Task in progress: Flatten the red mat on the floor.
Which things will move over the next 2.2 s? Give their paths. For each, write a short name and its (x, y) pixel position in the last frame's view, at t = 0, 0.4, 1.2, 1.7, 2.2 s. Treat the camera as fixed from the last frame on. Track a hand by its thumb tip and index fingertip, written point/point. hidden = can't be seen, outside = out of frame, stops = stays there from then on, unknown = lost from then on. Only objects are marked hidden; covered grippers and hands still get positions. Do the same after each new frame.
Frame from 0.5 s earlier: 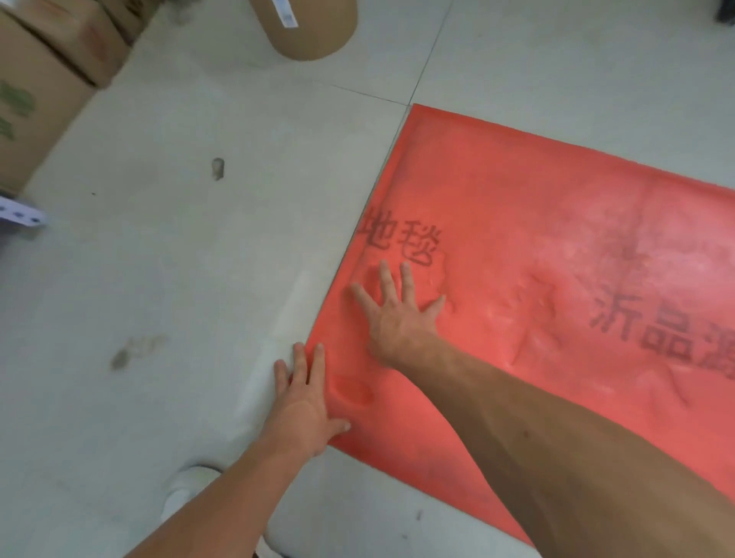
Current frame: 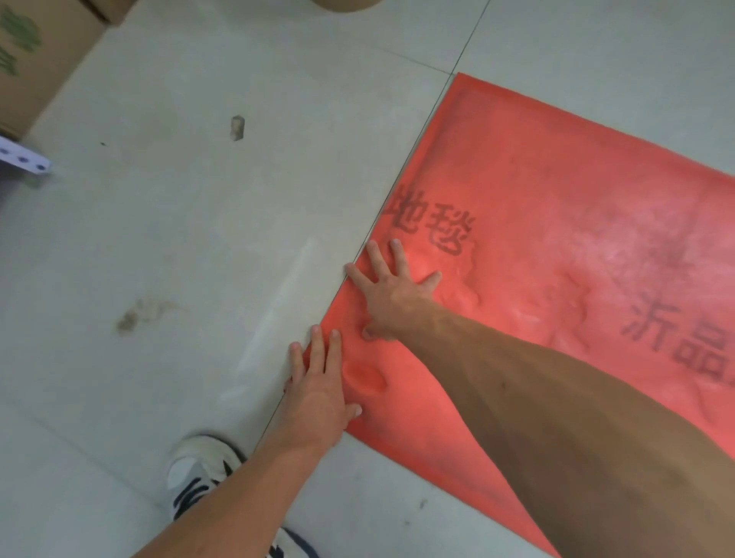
red mat with printed characters: (609, 316) (608, 319) (606, 325) (603, 343) (629, 340)
left hand: (362, 401)/(328, 327) (360, 400)/(334, 336) (353, 406)/(318, 348) (508, 418)/(502, 360) outside/(697, 539)
right hand: (365, 335)/(350, 262) (364, 333)/(348, 265) (380, 339)/(388, 281) (608, 447)/(658, 415) outside

